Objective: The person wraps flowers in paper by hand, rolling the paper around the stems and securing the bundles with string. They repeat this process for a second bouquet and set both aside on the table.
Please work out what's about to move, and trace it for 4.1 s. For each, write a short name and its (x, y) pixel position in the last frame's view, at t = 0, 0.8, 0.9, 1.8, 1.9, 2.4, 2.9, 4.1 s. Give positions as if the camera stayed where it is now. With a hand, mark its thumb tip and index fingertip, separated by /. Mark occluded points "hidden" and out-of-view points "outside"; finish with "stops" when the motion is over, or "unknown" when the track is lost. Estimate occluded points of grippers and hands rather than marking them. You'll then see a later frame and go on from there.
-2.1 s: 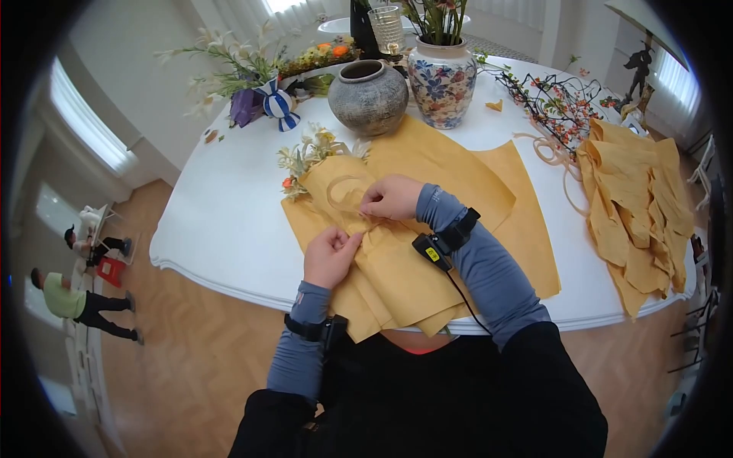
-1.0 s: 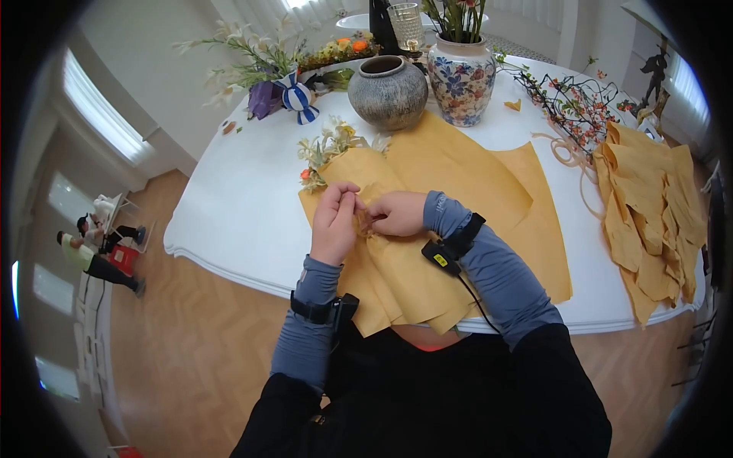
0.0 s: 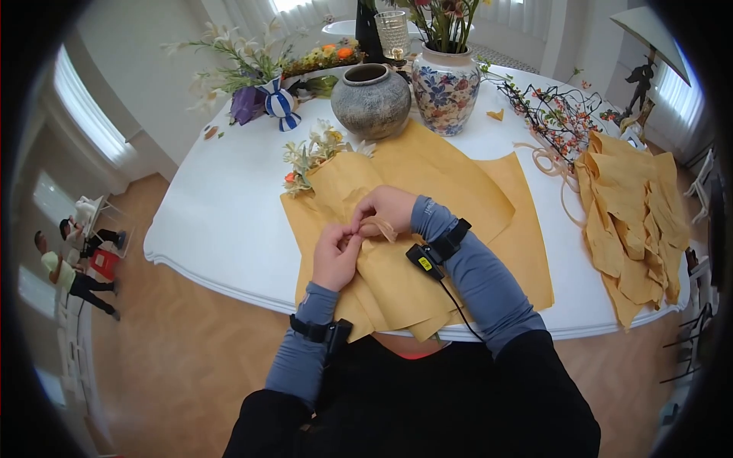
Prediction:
white flower bouquet wrapped in yellow paper: (365, 230) (366, 234) (366, 236) (366, 231) (366, 231) (360, 231) (339, 227) (224, 192)
tan string: (364, 227) (355, 226) (353, 228) (358, 228) (356, 229) (349, 231) (329, 228) (215, 202)
yellow wrapping paper sheet: (439, 181) (439, 181) (439, 181) (439, 181) (439, 181) (439, 181) (439, 181) (371, 222)
left hand: (359, 236)/(356, 231) (350, 233)/(350, 228) (352, 235)/(351, 230) (331, 234)/(333, 236) (327, 234)/(330, 235) (358, 245)/(357, 241) (356, 258)/(332, 226) (233, 230)/(204, 207)
right hand: (361, 235)/(359, 229) (351, 226)/(351, 218) (352, 228)/(352, 221) (382, 207)/(385, 204) (382, 209)/(386, 205) (369, 234)/(386, 229) (349, 219)/(337, 208) (377, 233)/(376, 214)

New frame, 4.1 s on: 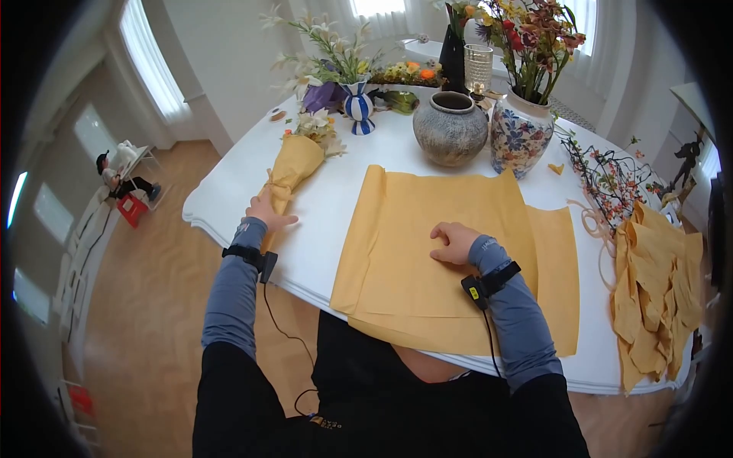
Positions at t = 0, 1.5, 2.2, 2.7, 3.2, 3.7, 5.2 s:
yellow wrapping paper sheet: (429, 244) (470, 261) (505, 259) (492, 248) (519, 275) (533, 284) (473, 244)
yellow wrapping paper sheet: (555, 281) (555, 281) (555, 281) (555, 281) (496, 338) (507, 348) hidden
left hand: (290, 217)/(264, 186) (389, 269)/(369, 227) (371, 267)/(363, 246) (374, 225)/(366, 237) (380, 263)/(365, 258) (387, 259)/(388, 257) (403, 205)/(396, 198)
right hand: (434, 255)/(436, 237) (532, 247)/(547, 239) (570, 276)/(573, 272) (565, 274)/(570, 273) (566, 276)/(569, 278) (569, 277)/(569, 276) (559, 278)/(570, 274)

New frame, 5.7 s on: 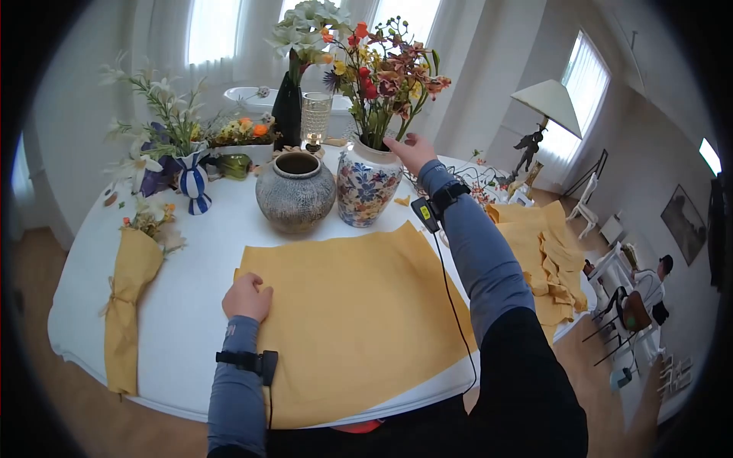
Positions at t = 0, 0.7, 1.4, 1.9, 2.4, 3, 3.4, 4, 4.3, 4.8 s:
bunch of pink and yellow flowers: (407, 103) (402, 98) (424, 63) (463, 44) (318, 162) (265, 266) (262, 285) (268, 294) stops
left hand: (268, 291)/(258, 285) (268, 291)/(259, 286) (267, 290)/(259, 286) (267, 290)/(252, 279) (250, 281)/(233, 269) (240, 283)/(234, 275) (239, 279)/(236, 279) (242, 288)/(238, 286) (239, 285)/(235, 286) (239, 291)/(237, 293)
right hand: (386, 143)/(407, 139) (379, 130)/(387, 132) (400, 88)/(408, 88) (442, 36)/(448, 40) (297, 175)/(302, 175) (259, 282)/(276, 264) (271, 308)/(288, 277) (287, 325)/(298, 314) (284, 329)/(291, 305) (298, 338)/(295, 318)

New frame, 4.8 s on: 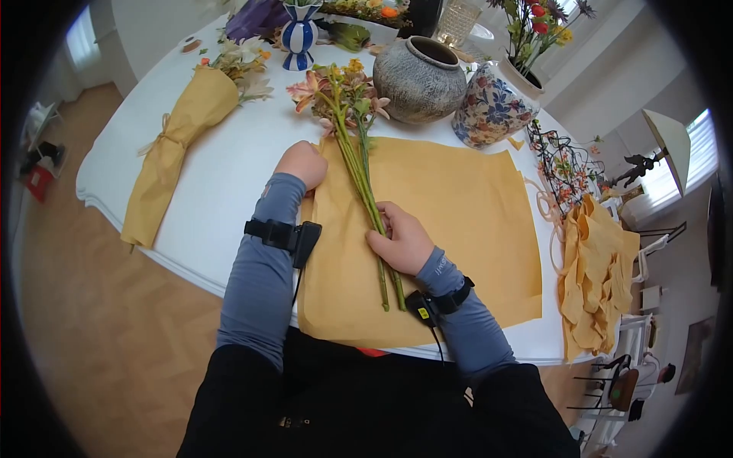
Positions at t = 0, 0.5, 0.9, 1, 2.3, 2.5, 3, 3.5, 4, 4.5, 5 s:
yellow wrapping paper sheet: (424, 229) (424, 235) (423, 234) (423, 234) (428, 231) (428, 231) (432, 231) (439, 235) stops
bunch of pink and yellow flowers: (357, 168) (361, 170) (354, 170) (353, 170) (350, 167) (348, 166) (350, 164) (356, 157) (348, 109) stops
left hand: (317, 159)/(314, 161) (319, 157)/(316, 157) (320, 155)/(311, 152) (320, 158)/(310, 153) (320, 153)/(316, 155) (320, 153)/(318, 147) (317, 156)/(313, 140) (356, 156)/(348, 132) (362, 170)/(365, 150) (355, 170)/(339, 173) (352, 167)/(328, 149)
right hand: (370, 234)/(373, 211) (369, 230)/(378, 191) (364, 238)/(372, 212) (364, 239)/(373, 217) (358, 238)/(363, 231) (357, 237)/(363, 229) (364, 229)/(368, 208) (357, 234)/(357, 212) (363, 227)/(377, 234) (369, 234)/(382, 239) (354, 249)/(370, 225)

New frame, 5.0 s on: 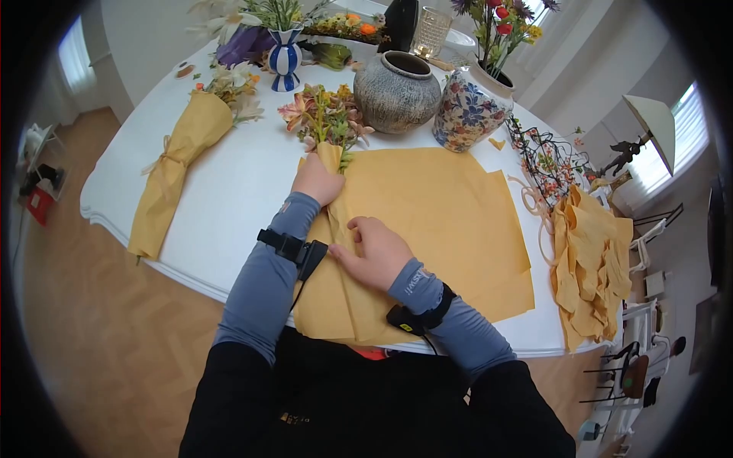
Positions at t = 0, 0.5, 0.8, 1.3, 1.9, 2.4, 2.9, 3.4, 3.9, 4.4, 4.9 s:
yellow wrapping paper sheet: (421, 235) (420, 232) (420, 229) (417, 223) (400, 235) (398, 234) (388, 223) (380, 229) (370, 223) (359, 227) (356, 229)
bunch of pink and yellow flowers: (326, 124) (325, 122) (330, 120) (327, 107) (308, 118) (308, 117) (317, 92) (314, 102) (315, 83) (305, 93) (311, 94)
left hand: (339, 177)/(316, 163) (343, 174)/(324, 161) (351, 163)/(348, 165) (350, 150)/(362, 147) (342, 158)/(327, 154) (323, 140)/(329, 146) (333, 141)/(348, 140) (334, 151)/(324, 144) (312, 127)/(350, 126) (333, 136)/(340, 132) (324, 131)/(339, 131)
right hand: (342, 249)/(357, 228) (348, 248)/(357, 237) (360, 245)/(352, 230) (379, 240)/(355, 227) (356, 262)/(352, 240) (361, 267)/(345, 236) (376, 248)/(348, 242) (356, 260)/(351, 244) (370, 264)/(343, 248) (359, 265)/(344, 242) (361, 260)/(348, 239)

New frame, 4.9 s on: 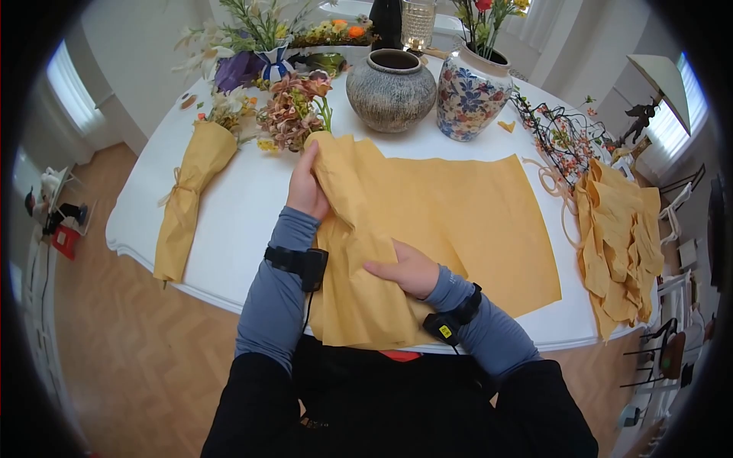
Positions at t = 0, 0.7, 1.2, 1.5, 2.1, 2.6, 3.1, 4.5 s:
bunch of pink and yellow flowers: (295, 110) (292, 86) (268, 110) (267, 118) (270, 123) (278, 124) (293, 94) (295, 110)
left hand: (316, 143)/(333, 140) (308, 148)/(341, 138) (319, 155)/(336, 149) (327, 160)/(335, 154) (323, 158)/(326, 154) (318, 149)/(331, 147) (313, 152)/(338, 143) (321, 151)/(336, 146)
right hand: (366, 266)/(354, 246) (369, 271)/(346, 256) (367, 282)/(350, 262) (359, 279)/(375, 236) (374, 297)/(364, 273) (365, 282)/(352, 246) (380, 270)/(352, 261) (370, 257)/(377, 217)

